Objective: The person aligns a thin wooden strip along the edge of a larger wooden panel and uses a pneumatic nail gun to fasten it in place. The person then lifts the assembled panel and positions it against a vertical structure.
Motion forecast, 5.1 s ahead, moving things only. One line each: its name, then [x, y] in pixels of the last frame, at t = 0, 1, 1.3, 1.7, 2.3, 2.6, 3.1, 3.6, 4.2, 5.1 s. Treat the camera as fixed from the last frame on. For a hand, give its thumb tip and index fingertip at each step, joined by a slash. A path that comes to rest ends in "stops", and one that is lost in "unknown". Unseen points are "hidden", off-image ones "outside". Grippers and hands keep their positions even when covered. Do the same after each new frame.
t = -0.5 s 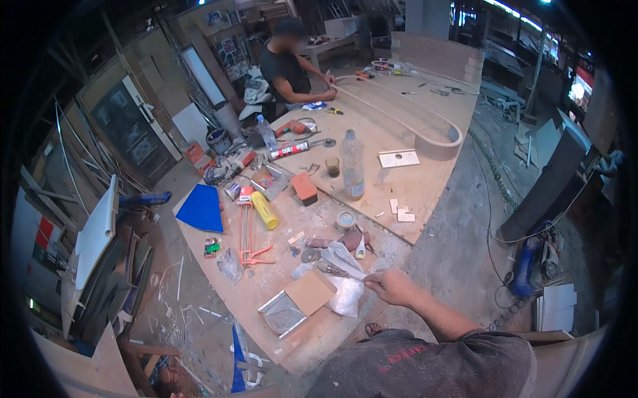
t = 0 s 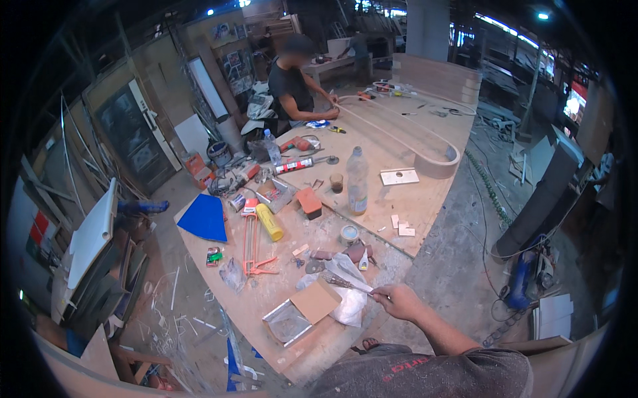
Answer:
long curved wooden panel: hidden hidden hidden hidden outside [79, 374] [59, 345] [54, 328] [66, 344] hidden
thin strip of metal nails: [365, 292] [292, 309] [266, 348] [230, 351] [140, 303] [143, 304] hidden hidden [85, 343] [92, 352]
left hand: [176, 392]/[167, 386] outside unknown
right hand: [376, 298]/[374, 294] [298, 315]/[297, 312] [267, 352]/[267, 348] [235, 349]/[234, 346] [142, 306]/[141, 304] [143, 305]/[143, 302] [179, 283]/[183, 282] [93, 296]/[91, 296] [87, 339]/[85, 341] [91, 349]/[91, 349]

